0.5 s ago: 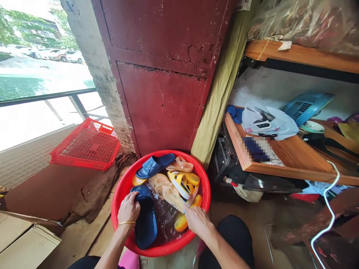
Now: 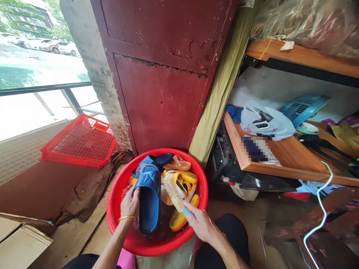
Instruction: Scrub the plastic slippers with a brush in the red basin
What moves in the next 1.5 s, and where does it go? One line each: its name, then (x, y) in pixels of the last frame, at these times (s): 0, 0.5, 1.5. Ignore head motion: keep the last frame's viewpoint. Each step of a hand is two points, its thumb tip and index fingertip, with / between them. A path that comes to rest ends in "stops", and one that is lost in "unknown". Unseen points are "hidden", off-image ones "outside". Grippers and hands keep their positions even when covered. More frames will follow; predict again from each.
wooden scrub brush: (175, 196) (158, 184) (182, 195)
blue plastic slipper: (149, 197) (151, 203) (158, 204)
left hand: (137, 189)/(137, 184) (143, 198)/(149, 186) (149, 200)/(152, 193)
right hand: (187, 216)/(181, 203) (170, 204)/(164, 193) (195, 218)/(187, 207)

